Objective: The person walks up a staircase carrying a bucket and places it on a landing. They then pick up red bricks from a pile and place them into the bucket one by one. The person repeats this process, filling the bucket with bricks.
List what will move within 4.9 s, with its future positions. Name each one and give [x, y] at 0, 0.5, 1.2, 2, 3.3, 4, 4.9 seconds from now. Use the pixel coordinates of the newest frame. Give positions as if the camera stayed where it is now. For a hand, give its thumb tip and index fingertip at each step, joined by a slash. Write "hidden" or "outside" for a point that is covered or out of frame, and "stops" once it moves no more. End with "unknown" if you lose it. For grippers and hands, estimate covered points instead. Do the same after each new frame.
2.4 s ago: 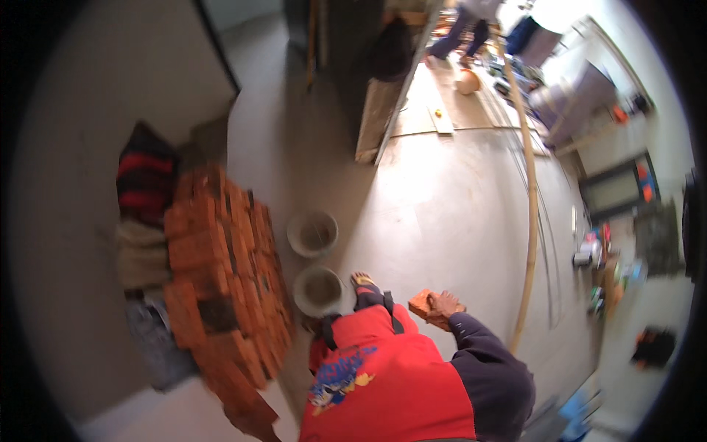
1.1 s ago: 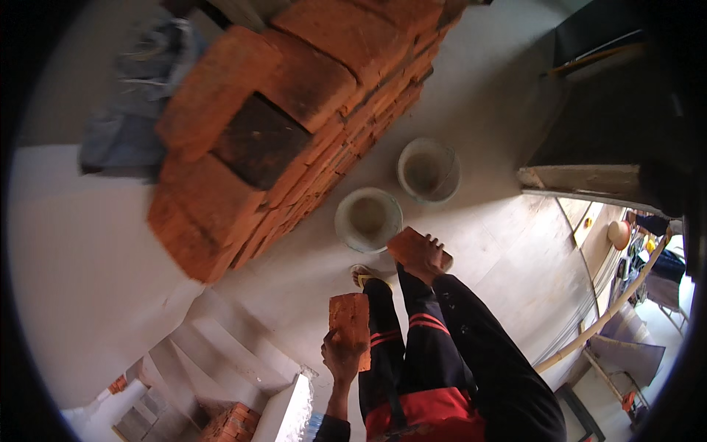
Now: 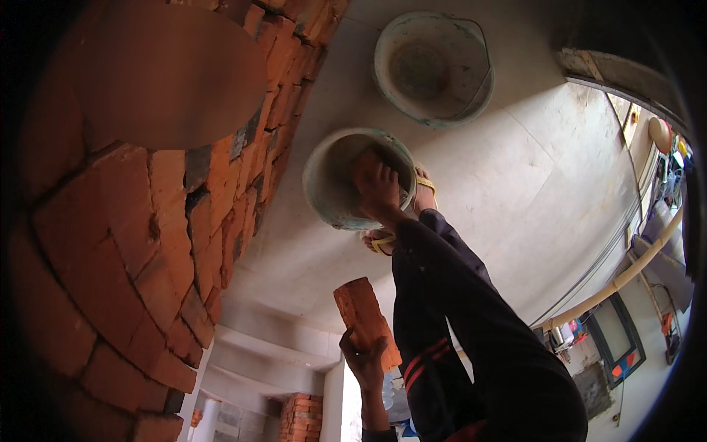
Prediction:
red brick: [367, 323] [373, 277] [355, 177] [360, 170] [367, 170] stops
red brick: [117, 413] [117, 413] [117, 413] [117, 413] [117, 413] [117, 413] [108, 398]
left hand: [383, 342]/[354, 331] [366, 295]/[382, 278] [379, 298]/[383, 289] [392, 310]/[390, 301] [299, 394]/[289, 383] [170, 421]/[163, 389] [162, 416]/[129, 395]
right hand: [365, 199]/[364, 168] [390, 321]/[388, 276] [359, 207]/[347, 179] [363, 198]/[351, 171] [534, 189]/[536, 167] unknown

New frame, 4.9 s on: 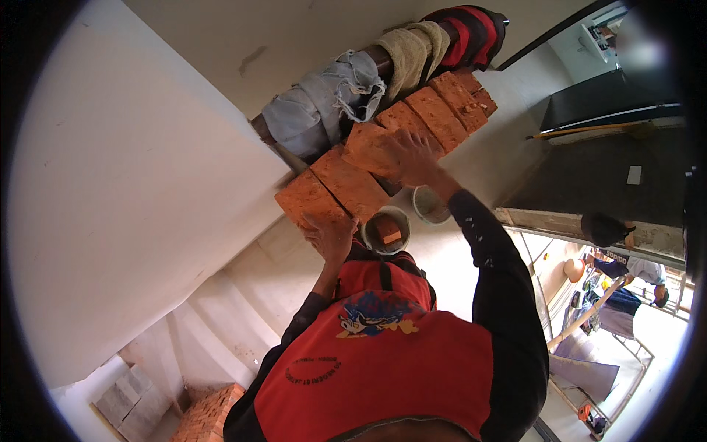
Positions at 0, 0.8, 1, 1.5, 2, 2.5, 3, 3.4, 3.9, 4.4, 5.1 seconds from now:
red brick: [379, 151] [457, 273] [461, 296] [452, 288] [418, 260] [382, 230] [382, 227] stops
red brick: [309, 202] [309, 205] [306, 209] [301, 207] [324, 296] [370, 269] [368, 254] [375, 248] [378, 241] [380, 238] [371, 231]
left hand: [355, 224]/[301, 216] [347, 222]/[300, 214] [332, 230]/[289, 218] [320, 218]/[280, 215] [327, 312]/[302, 295] [370, 283]/[355, 270] [364, 255]/[356, 257] [370, 248]/[364, 251] [373, 237]/[372, 244] [370, 235]/[373, 241] [365, 239]/[358, 241]
right hand: [395, 177]/[386, 139] [458, 286]/[471, 267] [464, 305]/[474, 291] [460, 298]/[467, 283] [425, 266]/[431, 257] [381, 227]/[389, 222] [382, 230]/[385, 221] [380, 238]/[384, 226] [382, 238]/[387, 227] [388, 241]/[390, 230] [383, 249]/[392, 241]

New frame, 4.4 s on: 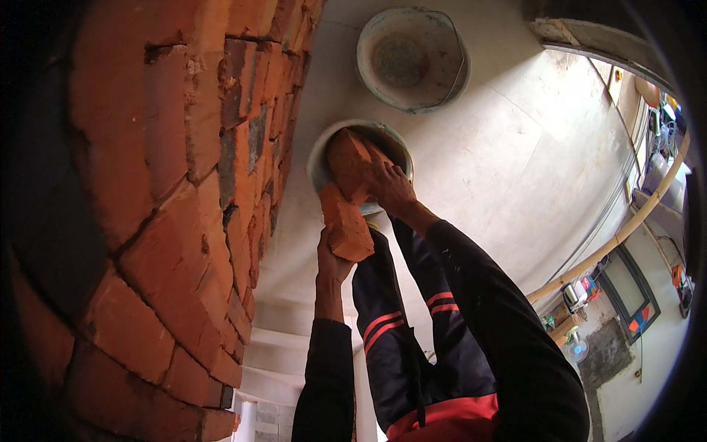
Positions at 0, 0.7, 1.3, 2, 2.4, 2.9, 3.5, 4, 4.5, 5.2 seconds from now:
red brick: [346, 222] [332, 199] [333, 206] stops
red brick: [142, 421] [142, 421] [142, 421] [142, 421] [142, 421] [137, 419] [146, 424] outside [209, 438] [223, 426]
left hand: [328, 225]/[345, 215] [333, 214]/[330, 212] [342, 296]/[335, 286] [325, 361]/[319, 349] [282, 363]/[278, 347] [226, 370]/[224, 354] [180, 430]/[182, 409] [177, 441]/[177, 421] outside/[197, 424] [223, 438]/[216, 414]
right hand: [373, 192]/[365, 171] [371, 217]/[380, 190] [436, 248]/[440, 236] [473, 250]/[476, 248] outside [199, 434]/[152, 438] [191, 436]/[149, 434] outside outside/[265, 396] [161, 373]/[194, 342]

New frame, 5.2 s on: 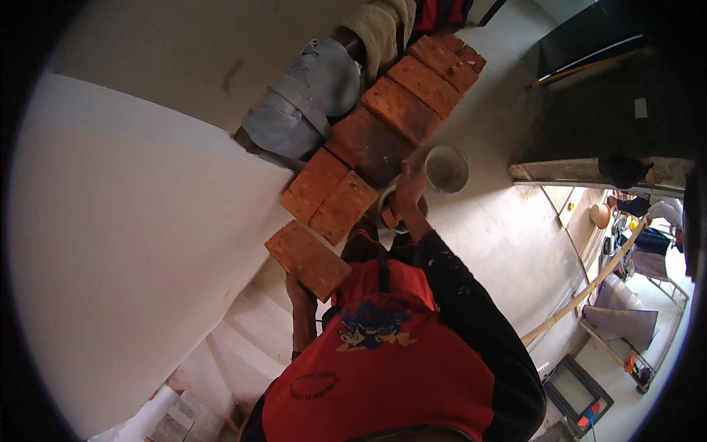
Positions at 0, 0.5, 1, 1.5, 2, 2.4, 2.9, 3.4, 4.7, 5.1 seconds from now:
red brick: [307, 260] [312, 255] [324, 258] [395, 266] [478, 246] [489, 226] [478, 209] [469, 206] [464, 170] [449, 169]
dark burnt brick: [370, 146] [374, 145] [378, 149] [487, 252] [547, 268] [521, 215] [455, 172] [454, 170] hidden [464, 162]
left hand: [298, 269]/[300, 255] [303, 260]/[307, 247] [315, 263]/[317, 249] [395, 273]/[389, 259] [477, 247]/[464, 238] [489, 229]/[476, 224] [480, 212]/[469, 211] [472, 210]/[462, 212] [446, 185]/[441, 185] [462, 234]/[457, 236]
right hand: [403, 163]/[411, 166] [360, 176]/[384, 145] [374, 194]/[390, 156] [484, 270]/[489, 251] [540, 279]/[547, 270] [520, 230]/[523, 215] [461, 186]/[456, 176] [452, 184]/[450, 172] [472, 180]/[467, 168] [450, 178]/[443, 166]

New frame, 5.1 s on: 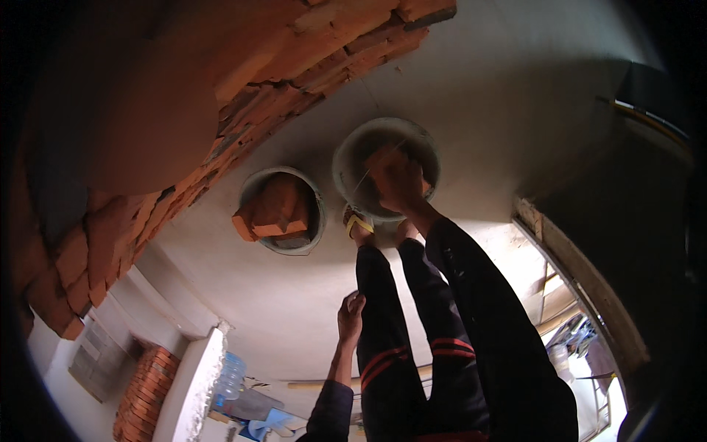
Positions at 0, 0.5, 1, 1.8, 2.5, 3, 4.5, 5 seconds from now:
left hand: [363, 299]/[358, 292] [347, 312]/[343, 306] [342, 340]/[339, 328] [345, 323]/[336, 296] [390, 289]/[384, 272] [299, 288]/[319, 279] unknown
right hand: [388, 189]/[382, 161] [387, 183]/[387, 158] [371, 211]/[377, 196] [405, 358]/[410, 344] [428, 345]/[430, 341] [511, 286]/[518, 275] unknown

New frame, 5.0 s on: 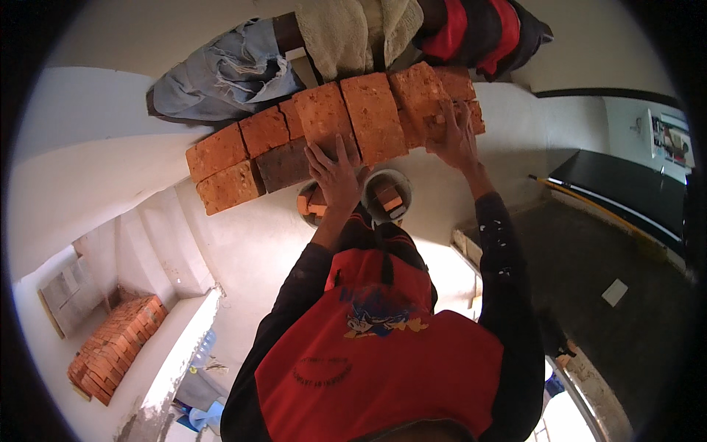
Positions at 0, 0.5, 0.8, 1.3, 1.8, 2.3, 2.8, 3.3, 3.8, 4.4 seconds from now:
red brick: [424, 102] [438, 109] [471, 189] [417, 221] [390, 198] [385, 194] stops
red brick: [373, 117] [373, 117] [373, 117] [373, 117] [373, 117] [373, 117] [371, 117] [377, 111] [376, 108] [440, 244]
red brick: [326, 123] [326, 123] [326, 123] [326, 123] [326, 123] [326, 123] [326, 123] [328, 125] [323, 127] [335, 182]
left hand: [374, 168]/[338, 138] [368, 167]/[337, 137] [366, 168]/[338, 139] [348, 170]/[324, 138] [345, 170]/[332, 137] [343, 177]/[322, 142] [367, 171]/[323, 136] [363, 162]/[327, 135] [355, 160]/[317, 134] [335, 216]/[311, 185]
right hand: [428, 141]/[446, 100] [440, 136]/[459, 102] [471, 219]/[486, 191] [415, 230]/[419, 222] [382, 201]/[385, 190] [391, 204]/[395, 199] [377, 161]/[395, 126] [379, 155]/[397, 115] [376, 148]/[394, 104] [451, 268]/[456, 241]

